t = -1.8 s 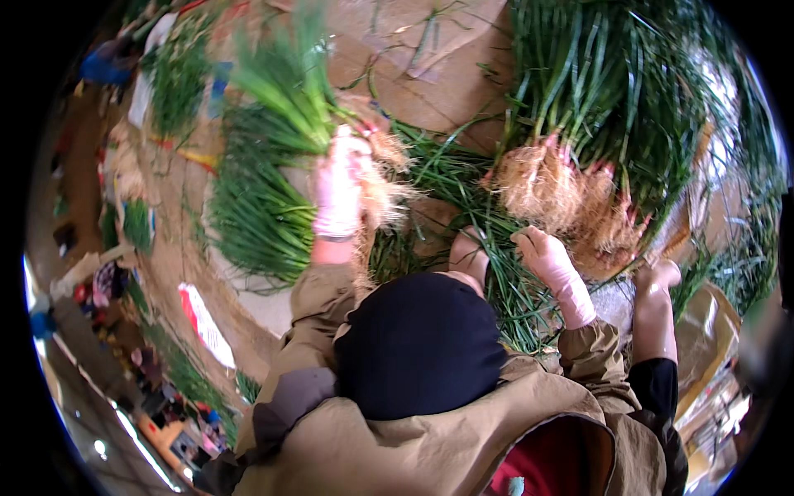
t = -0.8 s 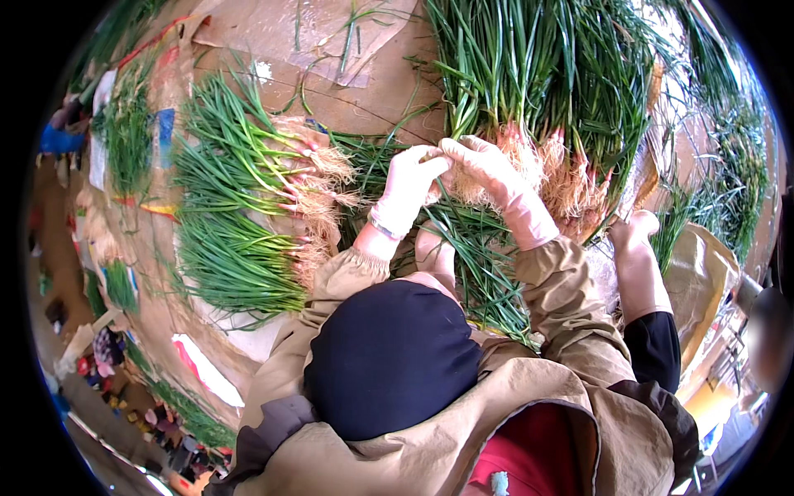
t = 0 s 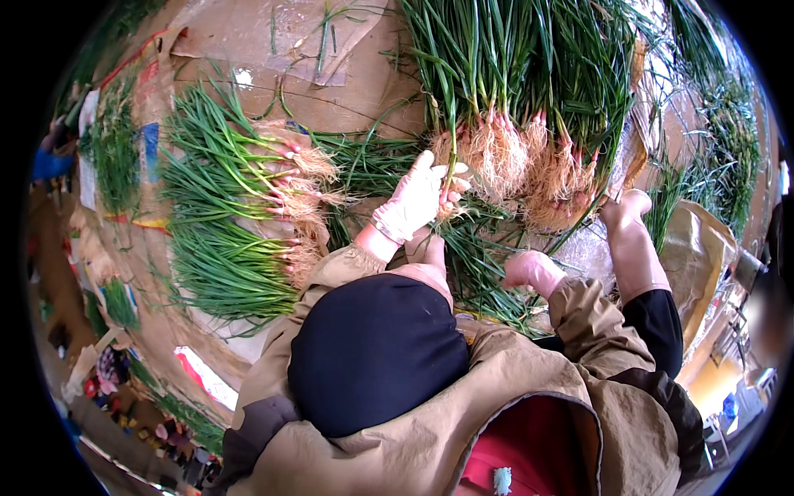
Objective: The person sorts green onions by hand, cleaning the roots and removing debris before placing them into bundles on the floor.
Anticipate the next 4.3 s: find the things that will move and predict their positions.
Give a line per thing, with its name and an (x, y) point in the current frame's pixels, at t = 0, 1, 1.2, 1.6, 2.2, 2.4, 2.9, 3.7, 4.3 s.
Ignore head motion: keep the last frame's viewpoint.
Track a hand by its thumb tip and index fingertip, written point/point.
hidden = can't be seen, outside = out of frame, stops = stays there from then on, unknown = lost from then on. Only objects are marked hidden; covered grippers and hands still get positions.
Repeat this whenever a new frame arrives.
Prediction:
bunch of green onions: (452, 146) (427, 141) (370, 119) (409, 117) (427, 132) (427, 130) (408, 114) (415, 95) (393, 128)
left hand: (430, 152)/(463, 171) (414, 167)/(426, 178) (388, 143)/(414, 131) (437, 152)/(447, 142) (443, 153)/(461, 164) (443, 153)/(457, 168) (419, 143)/(444, 141) (427, 175)/(440, 184) (409, 168)/(425, 167)
right hand: (484, 259)/(491, 254) (463, 103)/(458, 110) (480, 254)/(483, 245) (471, 89)/(489, 92) (463, 117)/(444, 125) (453, 121)/(445, 127) (456, 217)/(465, 214) (396, 129)/(406, 113) (459, 119)/(469, 133)

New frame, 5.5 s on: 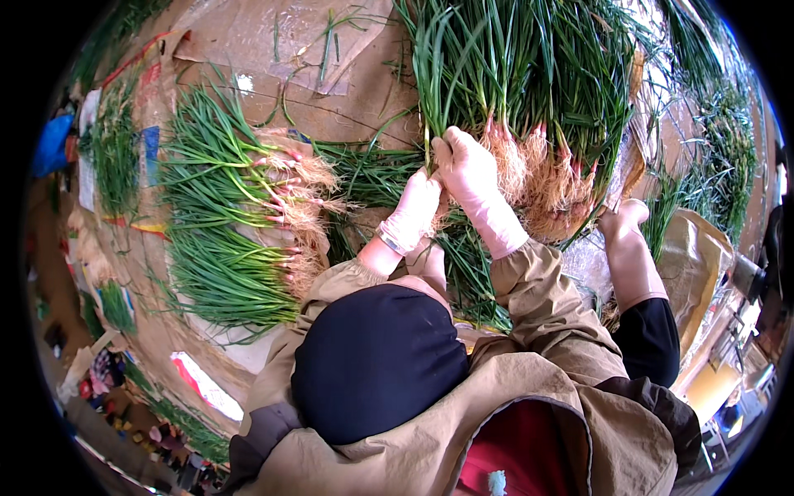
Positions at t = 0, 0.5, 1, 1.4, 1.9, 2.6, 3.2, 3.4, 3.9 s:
left hand: (443, 171)/(449, 179) (445, 161)/(465, 155) (460, 162)/(472, 174) (448, 157)/(467, 174) (446, 164)/(458, 157) (456, 176)/(469, 185) (440, 166)/(454, 178) (447, 168)/(464, 166) (451, 168)/(464, 177)
right hand: (439, 140)/(448, 145) (492, 115)/(514, 116) (467, 144)/(463, 153) (459, 126)/(451, 133) (482, 129)/(500, 141) (467, 126)/(458, 141) (513, 137)/(511, 148) (490, 168)/(506, 176) (462, 148)/(459, 154)

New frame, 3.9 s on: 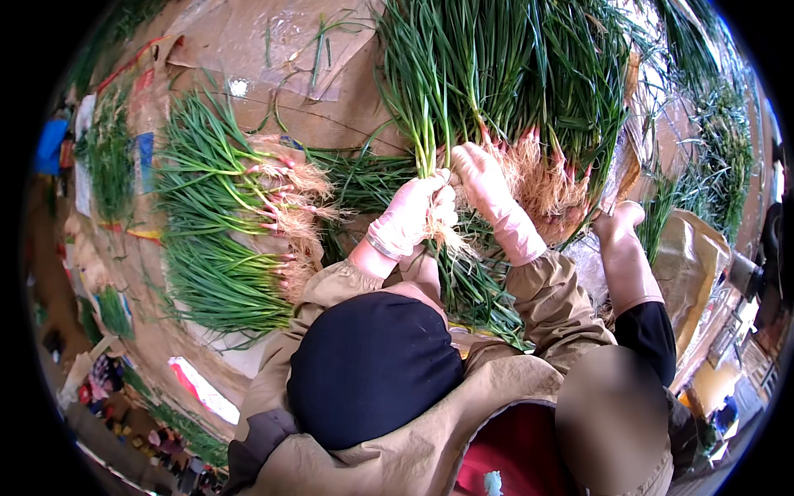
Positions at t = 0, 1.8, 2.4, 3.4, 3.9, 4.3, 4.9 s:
bunch of green onions: (427, 149) (396, 138) (420, 153) (409, 154) (412, 150) (419, 158) (413, 149)
left hand: (443, 174)/(455, 182) (412, 160)/(429, 153) (441, 174)/(449, 171) (430, 180)/(447, 173) (439, 175)/(447, 170) (436, 177)/(433, 191) (444, 172)/(451, 162)
right hand: (454, 153)/(451, 159) (459, 236)/(461, 230) (443, 160)/(442, 155) (429, 188)/(425, 187) (461, 128)/(470, 134) (448, 154)/(454, 147) (478, 117)/(483, 127)

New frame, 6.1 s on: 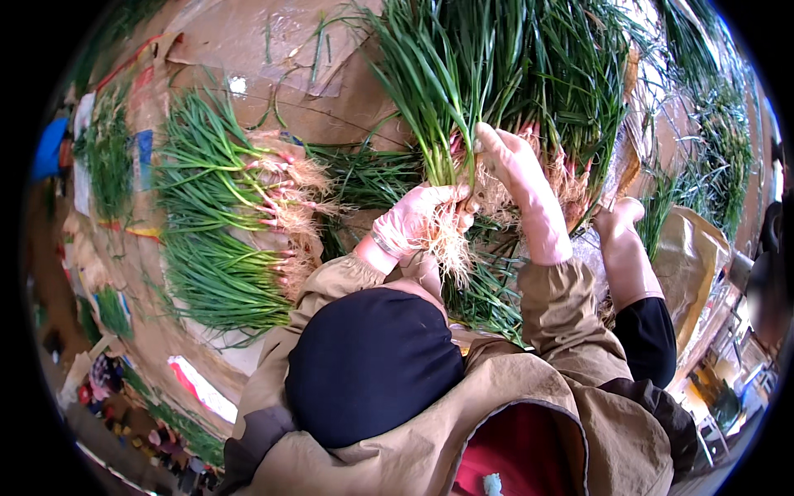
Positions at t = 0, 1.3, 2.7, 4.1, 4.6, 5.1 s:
bunch of green onions: (440, 155) (432, 158) (384, 142) (426, 152) (390, 135) (410, 156)
left hand: (463, 185)/(472, 193) (454, 188)/(463, 193) (399, 172)/(413, 156) (445, 185)/(456, 182) (427, 163)/(429, 156) (437, 188)/(443, 180)
right hand: (482, 132)/(474, 145) (509, 96)/(492, 111) (457, 241)/(469, 236) (476, 146)/(471, 148) (462, 117)/(463, 129) (437, 150)/(436, 157)

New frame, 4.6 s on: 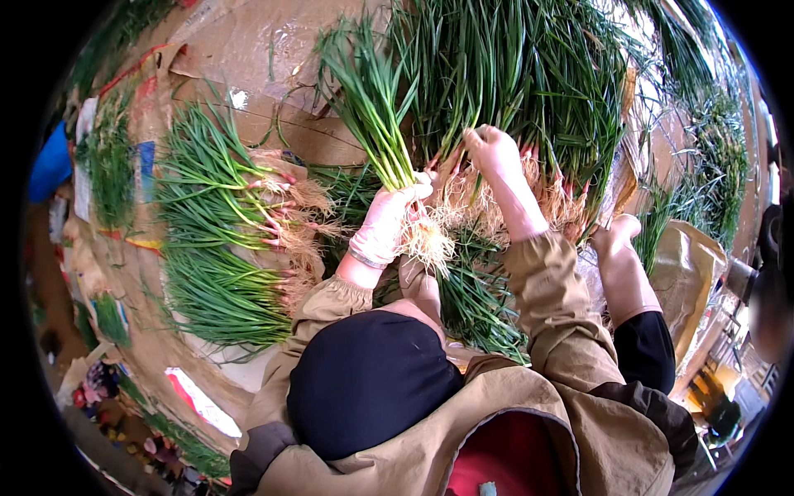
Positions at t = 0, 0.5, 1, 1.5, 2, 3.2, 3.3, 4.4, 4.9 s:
bunch of green onions: (391, 159) (411, 179) (375, 158) (414, 176) (416, 175) (390, 176) (364, 170) (389, 174) (396, 183)
left hand: (428, 186)/(429, 179) (438, 210)/(443, 203) (404, 179)/(407, 170) (440, 202)/(445, 195) (428, 201)/(440, 197) (411, 200)/(417, 197) (381, 194)/(393, 182) (414, 202)/(422, 200) (416, 210)/(429, 216)
right hand: (462, 139)/(463, 150) (437, 173)/(437, 178) (436, 152)/(455, 170) (450, 165)/(445, 167) (464, 165)/(456, 173) (446, 160)/(443, 168) (463, 200)/(465, 209) (465, 216)/(469, 222) (420, 164)/(411, 172)

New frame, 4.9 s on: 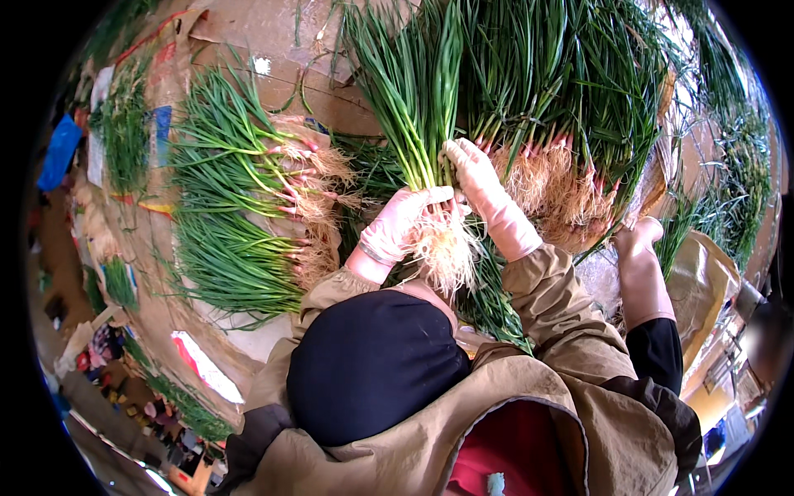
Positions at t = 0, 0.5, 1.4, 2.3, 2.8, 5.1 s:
bunch of green onions: (424, 159) (378, 138) (429, 147) (457, 160) (464, 159) (422, 150)
left hand: (443, 189)/(456, 197) (399, 161)/(410, 157) (448, 178)/(459, 166) (485, 191)/(488, 188) (478, 182)/(489, 188) (439, 189)/(456, 163)
right hand: (450, 142)/(439, 150) (483, 249)/(488, 248) (486, 179)/(481, 176) (517, 132)/(508, 137) (527, 132)/(514, 142) (480, 218)/(479, 216)

